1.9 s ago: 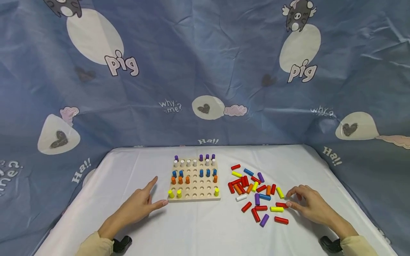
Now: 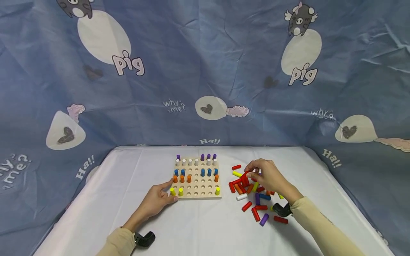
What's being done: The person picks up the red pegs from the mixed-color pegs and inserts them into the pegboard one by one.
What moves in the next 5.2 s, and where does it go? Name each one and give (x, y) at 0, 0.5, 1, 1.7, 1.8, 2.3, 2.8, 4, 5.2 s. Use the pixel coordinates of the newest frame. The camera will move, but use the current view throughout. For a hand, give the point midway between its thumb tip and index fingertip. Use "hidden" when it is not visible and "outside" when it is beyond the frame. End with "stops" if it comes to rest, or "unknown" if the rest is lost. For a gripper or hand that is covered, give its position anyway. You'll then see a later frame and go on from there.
red peg: (244, 176) (214, 171) (189, 177) (177, 185) stops
right hand: (241, 175) (211, 169) (186, 175) (173, 181) (173, 182) (170, 183) (170, 184) (225, 171) (226, 189)

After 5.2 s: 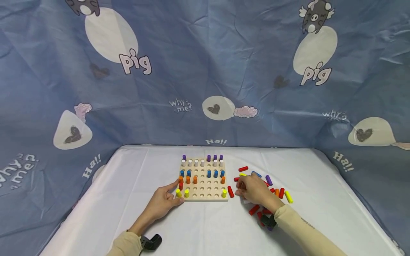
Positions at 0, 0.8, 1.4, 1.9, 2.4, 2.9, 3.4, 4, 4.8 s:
orange peg: hidden (242, 188) (234, 173) (215, 171) (195, 182) (190, 186) stops
right hand: (233, 191) (236, 184) (231, 170) (210, 169) (192, 178) (186, 184) (181, 186) (184, 182) (202, 174)

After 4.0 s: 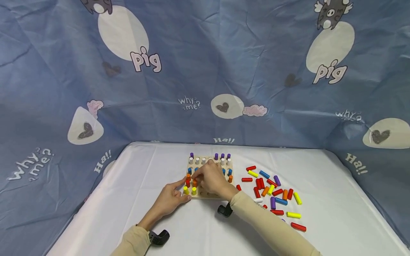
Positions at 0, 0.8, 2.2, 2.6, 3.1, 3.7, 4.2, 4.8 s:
red peg: (247, 179) hidden (241, 162) (222, 167) (204, 178) (205, 183) stops
right hand: (192, 180) (210, 172) (238, 165) (216, 166) (200, 181) stops

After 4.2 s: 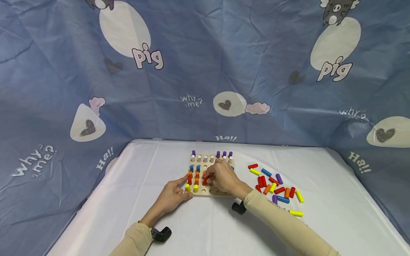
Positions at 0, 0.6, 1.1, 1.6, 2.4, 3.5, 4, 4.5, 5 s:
orange peg: (197, 181) (197, 181) (197, 181) (197, 180) hidden hidden (257, 183) (252, 184) (252, 184)
right hand: (201, 179) (201, 179) (197, 181) (191, 180) (213, 170) (248, 178) (253, 177) stops

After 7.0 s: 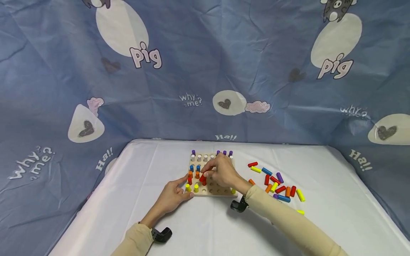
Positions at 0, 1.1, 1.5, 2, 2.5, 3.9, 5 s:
red peg: (242, 187) (242, 187) (242, 187) (242, 187) (242, 187) (241, 188) (240, 173)
right hand: (198, 173) (192, 178) (191, 177) (192, 178) (191, 180) (234, 188) (236, 168)

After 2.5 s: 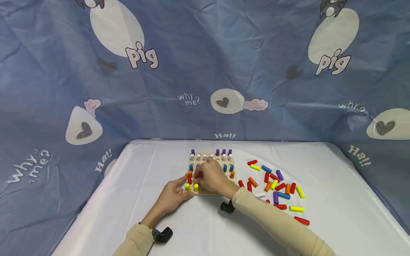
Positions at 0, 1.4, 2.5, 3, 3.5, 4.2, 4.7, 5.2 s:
red peg: (242, 185) (240, 186) (240, 171) (231, 165) (209, 175) (213, 180) stops
right hand: (191, 179) (234, 186) (236, 166) (229, 161) (207, 172) (210, 178) (206, 180) (209, 176)

